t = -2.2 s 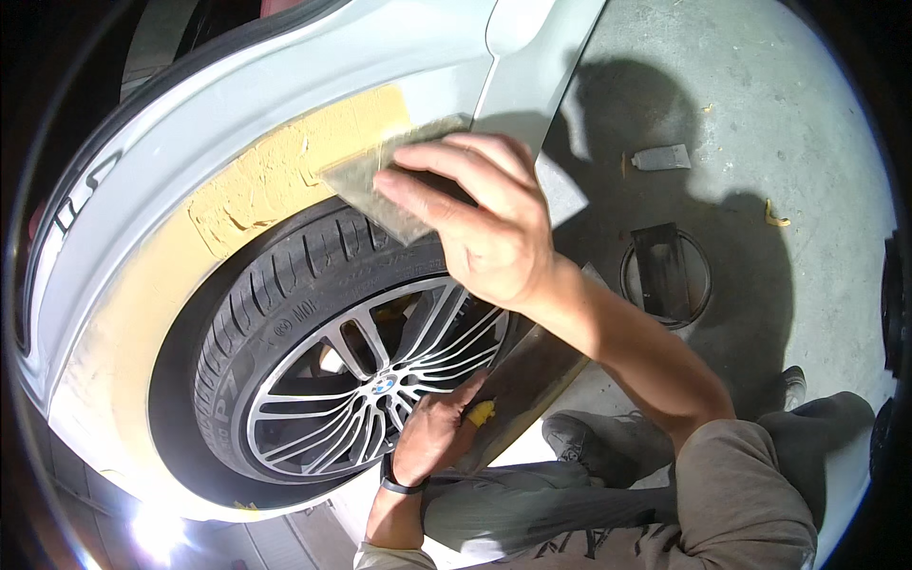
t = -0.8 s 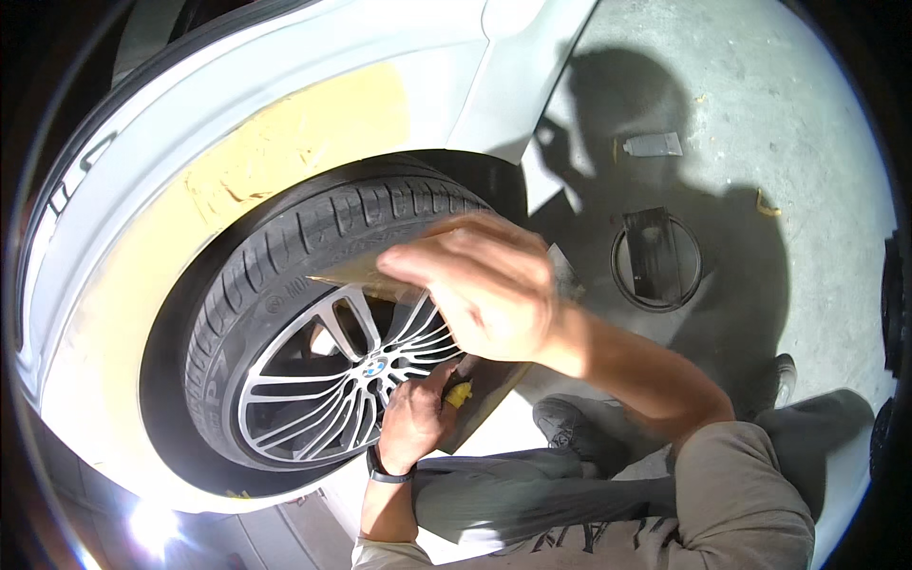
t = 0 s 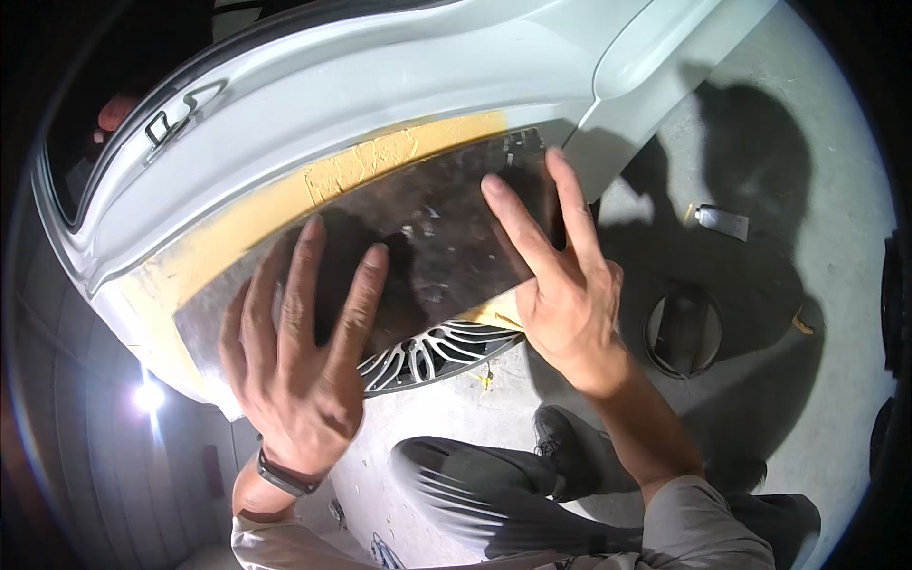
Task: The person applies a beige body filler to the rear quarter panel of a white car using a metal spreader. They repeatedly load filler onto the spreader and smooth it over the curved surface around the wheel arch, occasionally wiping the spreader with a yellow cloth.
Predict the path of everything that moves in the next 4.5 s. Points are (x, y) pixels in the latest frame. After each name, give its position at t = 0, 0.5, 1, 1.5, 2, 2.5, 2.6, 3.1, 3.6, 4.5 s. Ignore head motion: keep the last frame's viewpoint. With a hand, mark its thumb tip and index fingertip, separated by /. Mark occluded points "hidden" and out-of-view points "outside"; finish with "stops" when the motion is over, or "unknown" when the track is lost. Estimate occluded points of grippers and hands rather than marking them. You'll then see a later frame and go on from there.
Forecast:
small metal putty spreader: (496, 309) (465, 278) (470, 293) (469, 300) (459, 278) (458, 276) (456, 276) (441, 302) (458, 298) (468, 288)
wide dark steel spreader blade: (378, 256) (364, 219) (362, 237) (372, 250) (378, 216) (359, 216) (358, 213) (364, 249) (366, 234) (373, 226)
left hand: (315, 328)/(375, 256) (265, 291)/(342, 212) (287, 300)/(341, 232) (290, 310)/(350, 240) (280, 296)/(338, 221) (274, 299)/(336, 212) (269, 297)/(332, 212) (292, 296)/(334, 248) (278, 317)/(323, 238) (290, 305)/(338, 235)
right hand: (537, 258)/(483, 191) (522, 229)/(453, 165) (518, 234)/(450, 181) (505, 244)/(446, 192) (512, 231)/(451, 172) (525, 224)/(453, 162) (518, 224)/(449, 162) (485, 256)/(438, 208) (518, 252)/(455, 191) (525, 238)/(466, 188)

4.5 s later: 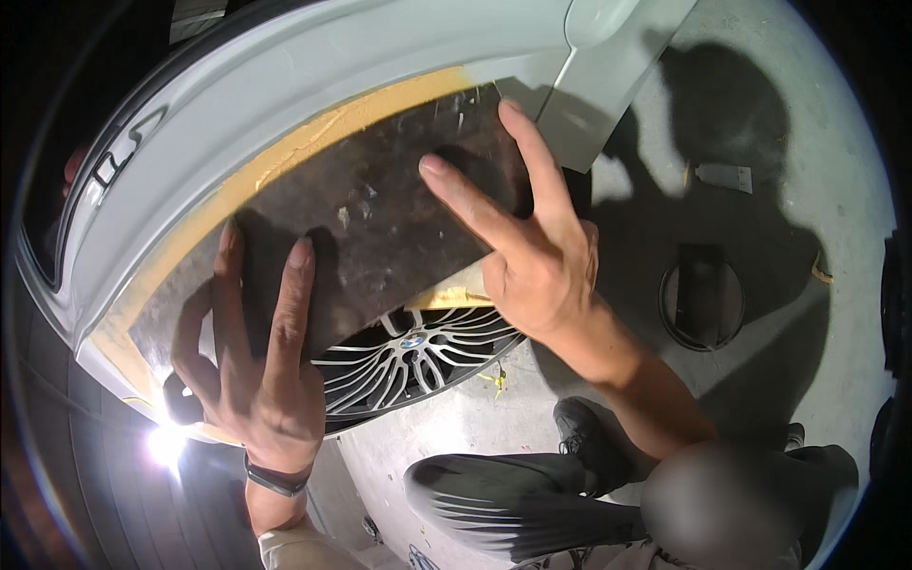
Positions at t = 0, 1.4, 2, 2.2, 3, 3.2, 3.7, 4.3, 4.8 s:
small metal putty spreader: (459, 291) (450, 279) (462, 297) (454, 270) (439, 315) (442, 330) (684, 239) (700, 340) (673, 247)
wide dark steel spreader blade: (335, 235) (334, 224) (333, 241) (321, 218) (332, 261) (331, 281) (501, 296) (593, 314) (564, 323)
left hand: (260, 340)/(294, 251) (247, 321)/(303, 230) (262, 339)/(301, 246) (242, 327)/(291, 216) (257, 348)/(302, 262) (271, 361)/(306, 280) (415, 392)/(414, 341) (566, 334)/(578, 263) (516, 385)/(524, 288)
right hand: (517, 223)/(438, 172) (508, 220)/(438, 166) (517, 223)/(445, 170) (509, 197)/(428, 137) (487, 255)/(423, 203) (485, 270)/(423, 217) (713, 156)/(701, 116) (693, 372)/(719, 355) (663, 291)/(639, 285)

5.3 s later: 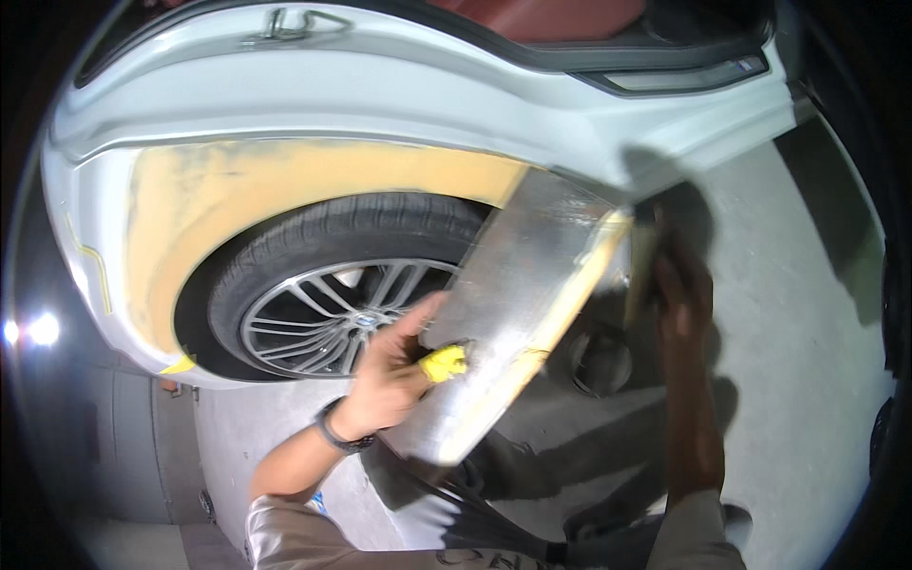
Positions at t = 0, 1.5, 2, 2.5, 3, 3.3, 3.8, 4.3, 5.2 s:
small metal putty spreader: (641, 271) (280, 191) (288, 169) (315, 192) (302, 193) (322, 162) (335, 150) (355, 174) (334, 277)
wide dark steel spreader blade: (506, 316) (328, 332) (324, 337) stops
left hand: (456, 365)/(450, 295) (284, 342)/(289, 316) (275, 347)/(280, 324) (276, 354)/(286, 333) (274, 354)/(285, 333) (274, 352)/(285, 331) (271, 350)/(284, 332) (271, 352)/(283, 332) (275, 352)/(275, 340)
right hand: (651, 260)/(653, 212) (325, 216)/(266, 190) (316, 190)/(276, 164) (315, 228)/(297, 201) (300, 231)/(284, 202) (331, 208)/(309, 174) (349, 199)/(325, 161) (354, 212)/(337, 177) (369, 297)/(352, 262)

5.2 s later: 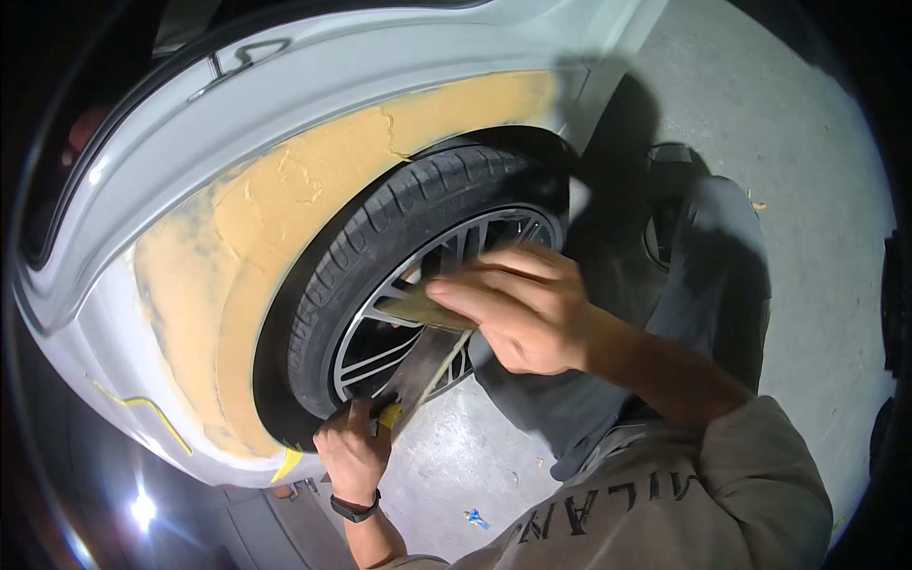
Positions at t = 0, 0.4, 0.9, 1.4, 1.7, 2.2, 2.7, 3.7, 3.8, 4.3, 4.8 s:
small metal putty spreader: (428, 305) (539, 346) (428, 312) (422, 296) (452, 305) (441, 319) (408, 302) (438, 312) (427, 306) (416, 293) (445, 292)
wide dark steel spreader blade: (423, 373) (383, 378) (281, 273) (281, 245) (329, 288) (297, 280) (271, 244) (291, 269) (273, 253) (279, 238) (332, 283)
left hand: (383, 417)/(376, 406) (392, 418)/(386, 423) (222, 363)/(252, 245) (219, 357)/(243, 235) (280, 374)/(290, 283) (242, 377)/(259, 275) (206, 333)/(228, 238) (235, 384)/(253, 263) (211, 367)/(237, 246) (203, 337)/(230, 231) (298, 352)/(296, 292)
right hand: (476, 305)/(443, 278) (543, 290)/(486, 238) (458, 245)/(369, 189) (456, 227)/(361, 177) (474, 234)/(383, 210) (478, 245)/(381, 205) (446, 228)/(354, 173) (456, 237)/(376, 189) (445, 231)/(364, 176) (452, 222)/(362, 170) (454, 231)/(384, 219)

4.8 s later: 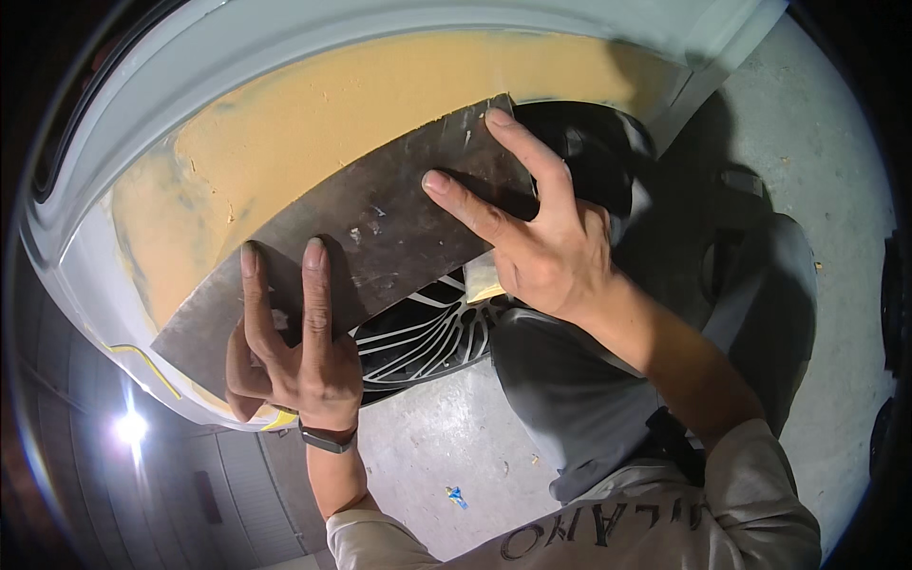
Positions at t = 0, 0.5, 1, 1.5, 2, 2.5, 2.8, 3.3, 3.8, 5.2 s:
small metal putty spreader: (484, 278) (485, 278) (489, 268) (500, 299) (448, 288) (445, 283) (476, 293) (500, 316) (449, 287) (553, 329)
wide dark steel spreader blade: (356, 242) (352, 252) (354, 250) (358, 279) (269, 205) (282, 199) (326, 234) (354, 272) (283, 192) (420, 299)
left hand: (308, 310)/(312, 245) (308, 316)/(314, 253) (315, 315)/(323, 252) (322, 336)/(338, 265) (194, 293)/(231, 177) (206, 284)/(224, 179) (260, 315)/(268, 231) (290, 351)/(299, 268) (188, 292)/(220, 181) (367, 359)/(375, 302)
right hand: (509, 209)/(428, 179) (511, 203)/(427, 182) (513, 205)/(425, 186) (520, 228)/(436, 200) (493, 207)/(388, 119) (510, 210)/(398, 122) (530, 218)/(418, 162) (546, 240)/(443, 188) (508, 209)/(392, 115) (590, 263)/(496, 225)

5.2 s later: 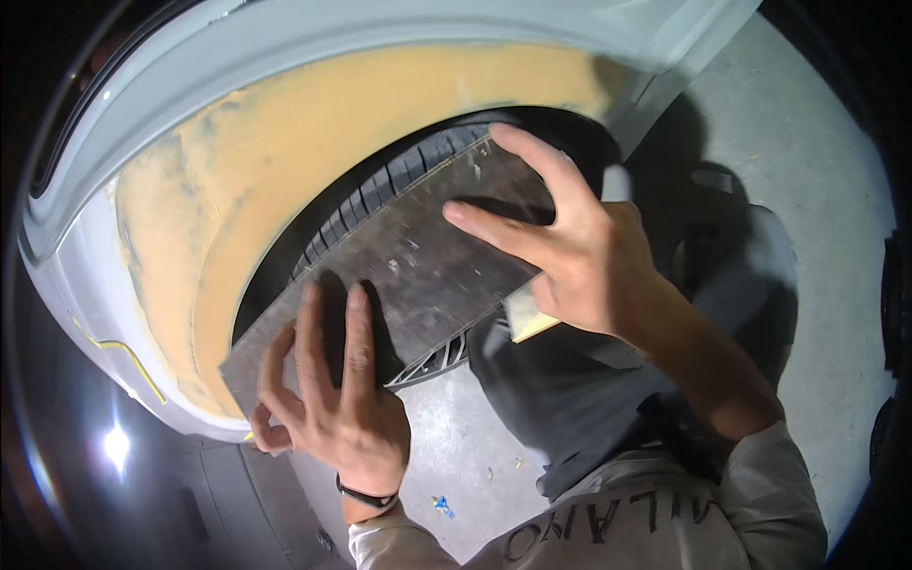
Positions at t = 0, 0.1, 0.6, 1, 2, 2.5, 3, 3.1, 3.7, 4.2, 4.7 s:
small metal putty spreader: (529, 312) (592, 329) (766, 244) (648, 352) (250, 160) (288, 235) (662, 278) (668, 297) (327, 179) (421, 231) (785, 175)
wide dark steel spreader blade: (399, 285) (443, 299) (624, 317) (641, 304) (593, 345) (592, 379) (608, 326) (600, 331) (582, 363) (578, 348) (599, 312)
left hand: (348, 348)/(356, 289) (382, 362)/(396, 304) (595, 335)/(597, 303) (612, 347)/(618, 312) (575, 364)/(583, 335) (577, 365)/(586, 336) (580, 360)/(598, 320) (573, 365)/(595, 320) (566, 374)/(581, 337) (562, 376)/(576, 342) (539, 361)/(533, 300)
right hand: (562, 250)/(470, 212) (618, 253)/(539, 213) (779, 248)/(769, 238) (670, 393)/(634, 390) (322, 140)/(217, 171) (340, 252)/(280, 254) (672, 251)/(662, 203) (688, 282)/(678, 241) (411, 195)/(323, 202) (507, 237)/(448, 211) (800, 160)/(785, 106)

